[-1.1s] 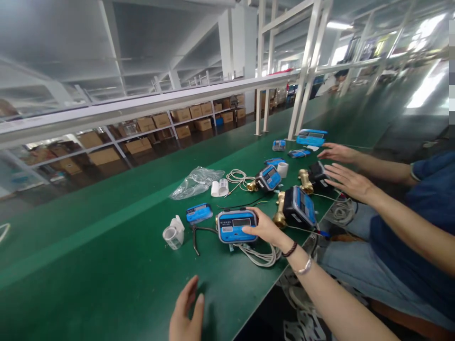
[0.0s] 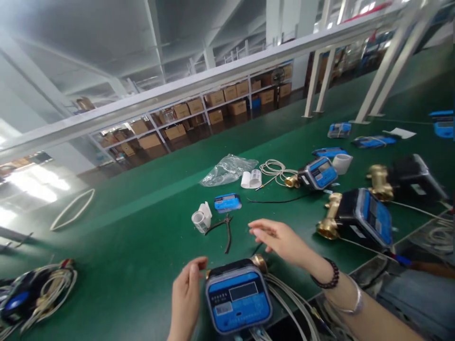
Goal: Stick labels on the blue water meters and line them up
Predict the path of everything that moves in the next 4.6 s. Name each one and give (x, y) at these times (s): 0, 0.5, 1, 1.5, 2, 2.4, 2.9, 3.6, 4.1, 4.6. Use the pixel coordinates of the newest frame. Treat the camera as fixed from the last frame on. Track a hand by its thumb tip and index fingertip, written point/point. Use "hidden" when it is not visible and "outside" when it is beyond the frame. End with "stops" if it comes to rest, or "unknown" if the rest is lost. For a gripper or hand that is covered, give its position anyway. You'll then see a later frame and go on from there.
blue water meter with brass fitting and cable: (238, 297) (238, 297) (238, 297) (238, 297) (238, 297) (244, 307) (225, 290) (216, 286) stops
white roll of labels: (202, 219) (226, 213) (232, 217) (216, 199) (204, 207) stops
small silver label sticker: hidden hidden (236, 224) (240, 229) (299, 249) (278, 269) (245, 297) (227, 288) stops
left hand: (199, 259)/(206, 255) (214, 217)/(218, 219) (227, 218)/(227, 228) (206, 205)/(210, 208) (208, 244)/(210, 234) (218, 264)/(218, 263) (201, 250)/(213, 260) (199, 251)/(211, 256) stops
right hand: (251, 234)/(245, 231) (245, 221)/(240, 210) (247, 223)/(240, 219) (248, 228)/(246, 233) (301, 249)/(296, 251) (285, 256)/(273, 236) (243, 278)/(220, 259) (227, 271)/(208, 253) (225, 267)/(208, 252) (224, 267)/(209, 254)

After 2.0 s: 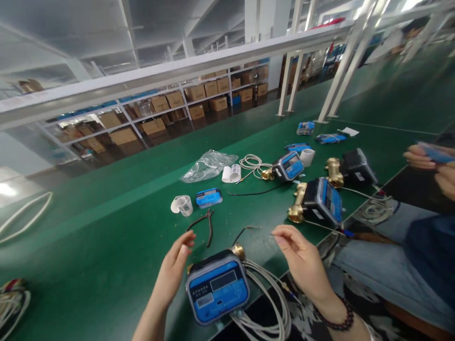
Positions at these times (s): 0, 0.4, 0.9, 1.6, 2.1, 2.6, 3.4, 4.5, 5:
blue water meter with brass fitting and cable: (217, 287) (221, 298) (204, 285) (196, 283) (195, 282) (195, 283) (206, 307) hidden hidden
black-handled cutting pliers: (206, 223) (206, 223) (206, 223) (206, 223) (206, 223) (206, 223) (206, 223) (215, 211) (240, 217)
small silver label sticker: (272, 236) (254, 257) (223, 288) (207, 283) (206, 279) (207, 279) (227, 296) hidden hidden
left hand: (188, 243)/(191, 232) (199, 261)/(199, 260) (182, 249)/(194, 258) (179, 251)/(193, 254) (181, 251)/(192, 252) (182, 253)/(194, 253) (182, 263)/(191, 265) unknown
right hand: (273, 236)/(270, 238) (260, 244)/(249, 227) (222, 271)/(199, 255) (206, 266)/(187, 251) (204, 263)/(187, 250) (204, 263)/(189, 252) (223, 238)/(222, 211) (213, 207)/(218, 205) (244, 231)/(253, 206)

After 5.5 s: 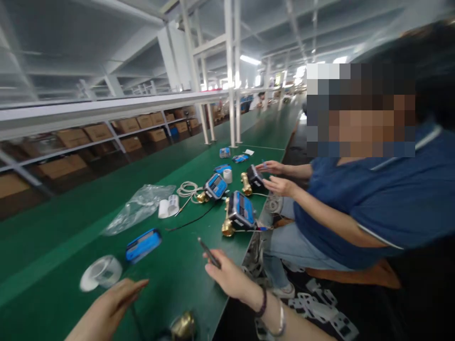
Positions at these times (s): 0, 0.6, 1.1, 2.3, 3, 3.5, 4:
blue water meter with brass fitting and cable: (171, 334) (171, 334) (171, 334) (171, 334) outside (155, 324) (184, 277)
black-handled cutting pliers: (209, 253) (185, 309) (183, 309) (205, 316) (218, 259) stops
left hand: (146, 294)/(156, 289) (169, 296)/(168, 311) (168, 298)/(175, 311) (184, 308)/(188, 330) outside outside outside
right hand: (208, 268)/(203, 259) (190, 329)/(181, 305) (188, 330)/(177, 311) (206, 326)/(198, 319) (185, 340)/(179, 310) (151, 304)/(151, 303) (174, 259)/(168, 277)

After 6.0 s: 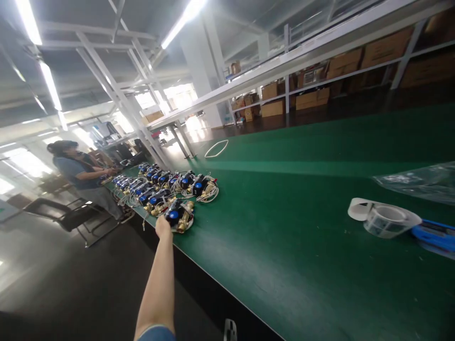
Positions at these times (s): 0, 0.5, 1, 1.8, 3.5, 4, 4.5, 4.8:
black-handled cutting pliers: hidden hidden hidden hidden (304, 223) (359, 225) hidden hidden

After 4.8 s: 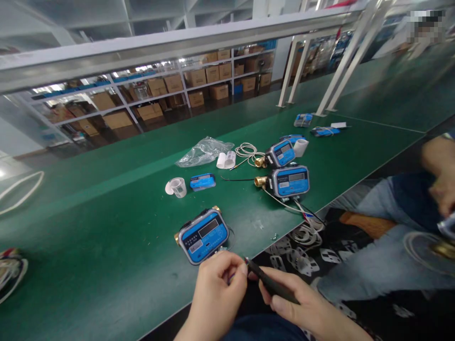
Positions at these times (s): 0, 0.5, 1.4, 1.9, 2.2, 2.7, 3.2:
black-handled cutting pliers: (270, 282) (292, 251) (248, 215) stops
white roll of labels: (176, 188) (176, 188) (213, 188) (216, 202) (213, 199) (182, 181) (180, 196)
small silver label sticker: hidden hidden hidden (215, 200) (213, 199) (226, 213) (247, 214)
left hand: (243, 266)/(250, 278) (277, 302)/(288, 310) (199, 191)/(200, 196) (214, 202)/(214, 209) (217, 202)/(217, 206) (180, 179)/(180, 185) (192, 233)/(190, 223)
right hand: (272, 299)/(246, 274) (283, 257)/(275, 246) (232, 197)/(231, 188) (226, 199)/(224, 197) (226, 204)/(221, 199) (236, 210)/(232, 214) (255, 210)/(251, 211)

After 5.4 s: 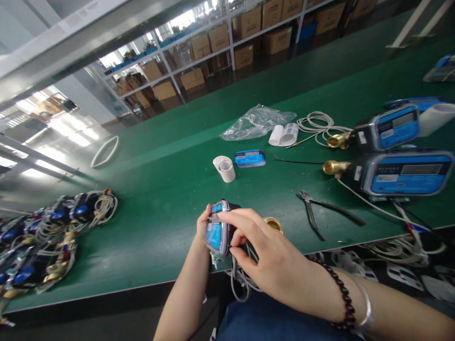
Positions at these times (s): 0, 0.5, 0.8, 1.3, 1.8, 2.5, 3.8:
small silver label sticker: hidden hidden hidden (247, 223) (236, 225) (236, 225) (233, 201)
right hand: (241, 243)/(217, 216) (243, 245)/(219, 215) (219, 316)/(198, 296) (252, 213)/(240, 196) (235, 212)/(222, 206) (237, 214)/(222, 205) (281, 198)/(271, 198)

